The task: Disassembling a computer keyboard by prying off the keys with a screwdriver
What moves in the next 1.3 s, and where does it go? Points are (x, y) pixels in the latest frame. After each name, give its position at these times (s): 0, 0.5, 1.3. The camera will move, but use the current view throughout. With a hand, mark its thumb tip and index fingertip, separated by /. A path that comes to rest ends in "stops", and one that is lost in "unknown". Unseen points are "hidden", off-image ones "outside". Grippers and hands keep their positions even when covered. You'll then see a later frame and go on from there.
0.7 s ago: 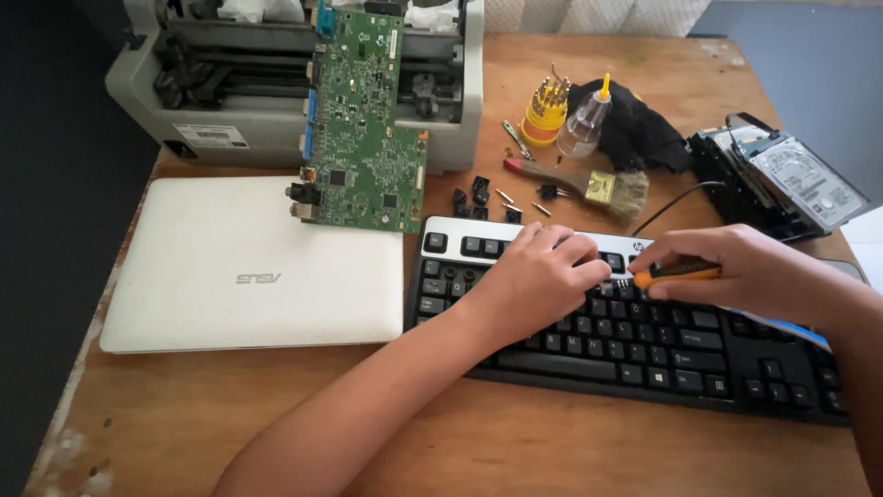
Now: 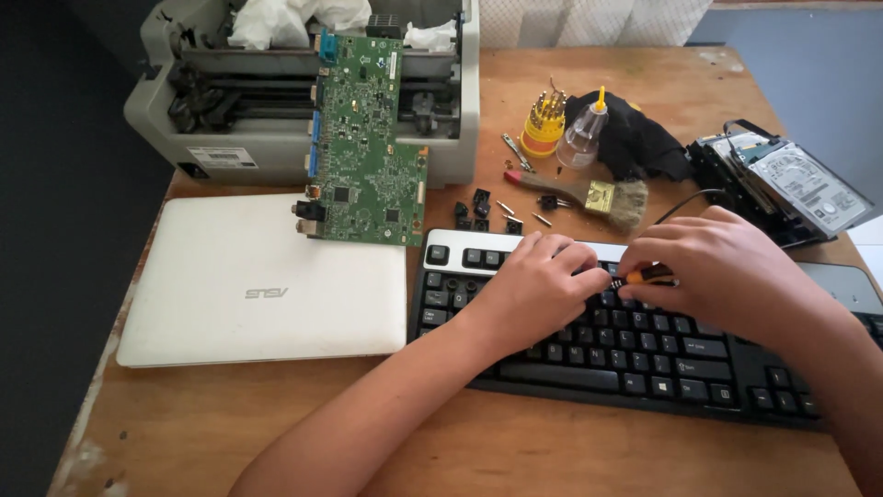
orange and black screwdriver: (648, 276) (646, 261) (690, 249)
left hand: (580, 288)/(593, 280) (576, 288)/(589, 284) (592, 305)/(592, 283)
right hand: (626, 297)/(633, 279) (615, 286)/(625, 276) (655, 259)/(664, 252)

